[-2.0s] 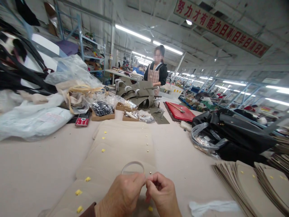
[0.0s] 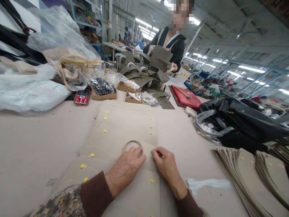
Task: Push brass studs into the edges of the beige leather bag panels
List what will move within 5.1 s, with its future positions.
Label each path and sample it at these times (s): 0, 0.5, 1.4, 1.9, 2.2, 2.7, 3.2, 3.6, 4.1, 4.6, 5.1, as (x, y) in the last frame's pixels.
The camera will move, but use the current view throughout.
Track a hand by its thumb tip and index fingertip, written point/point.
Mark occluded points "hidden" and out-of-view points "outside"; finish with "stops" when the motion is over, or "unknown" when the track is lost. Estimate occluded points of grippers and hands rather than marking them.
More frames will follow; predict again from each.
thin roll of yellow tape: (133, 149) (135, 150) (140, 146) (134, 142) (133, 142) (132, 145) (134, 150) (135, 150) (136, 143) (134, 145) (133, 146)
left hand: (136, 160)/(141, 161) (144, 159)/(149, 152) (149, 158)/(148, 166) (141, 153)/(141, 154) (140, 152)/(141, 154) (136, 153)/(140, 155) (143, 158)/(149, 148) (141, 161)/(144, 159) (144, 152)/(144, 157) (141, 157)/(141, 159) (139, 157)/(141, 159)
right hand: (154, 151)/(152, 155) (155, 160)/(151, 156) (154, 154)/(153, 157) (153, 150)/(154, 155) (154, 149)/(153, 149) (154, 151)/(152, 154) (152, 158)/(149, 157) (149, 160)/(145, 163) (155, 144)/(155, 148) (151, 143)/(150, 147) (153, 147)/(151, 149)

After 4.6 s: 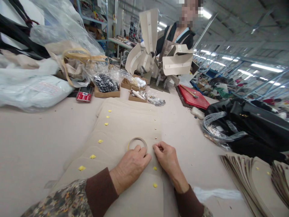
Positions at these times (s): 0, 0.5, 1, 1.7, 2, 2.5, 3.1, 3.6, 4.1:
thin roll of yellow tape: (137, 146) (136, 147) (136, 146) (138, 151) (143, 149) (133, 146) stops
left hand: (144, 160)/(144, 162) (142, 160)/(144, 162) (141, 156)/(146, 158) (146, 160)/(145, 166) (150, 157)/(150, 163) (141, 156)/(142, 160) stops
right hand: (155, 145)/(154, 150) (157, 150)/(155, 151) (155, 160)/(154, 165) (156, 165)/(151, 167) (160, 150)/(160, 154) (157, 155)/(158, 159) (156, 161)/(155, 156) (154, 160)/(152, 164) (162, 175)/(158, 176)

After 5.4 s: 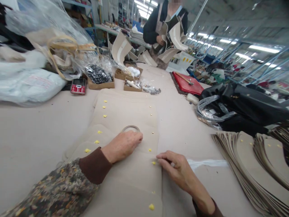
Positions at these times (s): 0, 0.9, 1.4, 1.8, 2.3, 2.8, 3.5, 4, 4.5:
thin roll of yellow tape: (131, 133) (136, 129) (136, 125) (135, 127) (136, 127) (129, 118) (136, 128) (134, 130) (136, 129)
left hand: (139, 140)/(138, 143) (143, 137)/(143, 141) (143, 133)/(144, 136) (142, 137)/(142, 139) (141, 137)/(142, 139) (134, 125)/(137, 128) (142, 136)/(148, 125) (141, 137)/(142, 140) (143, 134)/(144, 137)
right hand: (160, 161)/(155, 161) (152, 138)/(147, 141) (157, 129)/(157, 132) (153, 132)/(153, 136) (155, 135)/(153, 137) (153, 130)/(151, 133) (151, 134)/(149, 130) (151, 138)/(145, 140) (151, 134)/(150, 136)

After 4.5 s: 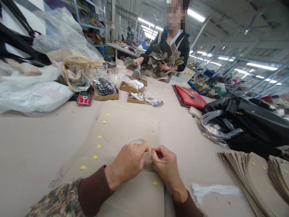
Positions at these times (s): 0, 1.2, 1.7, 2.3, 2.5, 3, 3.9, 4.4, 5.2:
thin roll of yellow tape: (139, 146) (136, 142) (134, 142) (134, 142) (133, 142) (140, 143) (140, 142) (137, 143) (137, 142)
left hand: (146, 152)/(146, 155) (141, 154)/(143, 156) (140, 152)/(143, 154) (136, 153)/(141, 155) (136, 149)/(141, 153) (145, 154)/(154, 143) (147, 150)/(147, 156) (144, 154)/(145, 156) (143, 152)/(146, 154)
right hand: (154, 152)/(152, 154) (154, 146)/(153, 142) (156, 147)/(156, 150) (153, 153)/(152, 157) (152, 165)/(151, 171) (153, 155)/(149, 154) (158, 146)/(159, 151) (154, 148)/(153, 153) (154, 150)/(152, 154)

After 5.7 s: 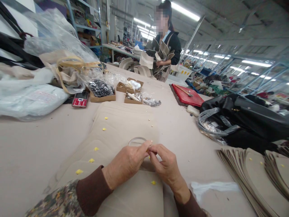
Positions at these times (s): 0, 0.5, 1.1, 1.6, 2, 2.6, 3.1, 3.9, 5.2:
thin roll of yellow tape: (138, 144) (140, 142) (136, 137) (135, 138) (134, 140) (136, 144) (139, 143) (136, 141) (134, 141)
left hand: (147, 153)/(151, 143) (147, 148)/(147, 154) (143, 149)/(143, 150) (142, 148)/(142, 150) (139, 149)/(141, 152) (144, 151)/(150, 140) (147, 147)/(146, 150) (143, 154)/(144, 156) (150, 146)/(148, 151)
right hand: (153, 152)/(147, 153) (154, 145)/(153, 149) (152, 142)/(151, 146) (154, 145)/(152, 146) (152, 143)/(150, 145) (152, 150)/(149, 147) (153, 149)/(149, 150) (151, 140)/(150, 142) (145, 155)/(147, 157)

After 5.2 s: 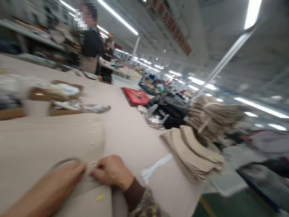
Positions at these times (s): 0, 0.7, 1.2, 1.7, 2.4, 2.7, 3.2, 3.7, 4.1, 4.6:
thin roll of yellow tape: (66, 167) hidden hidden (71, 159) (65, 165) (65, 165) (62, 167) (65, 162) (66, 168) (63, 163)
right hand: (92, 175)/(95, 176) (85, 175)/(79, 176) unknown

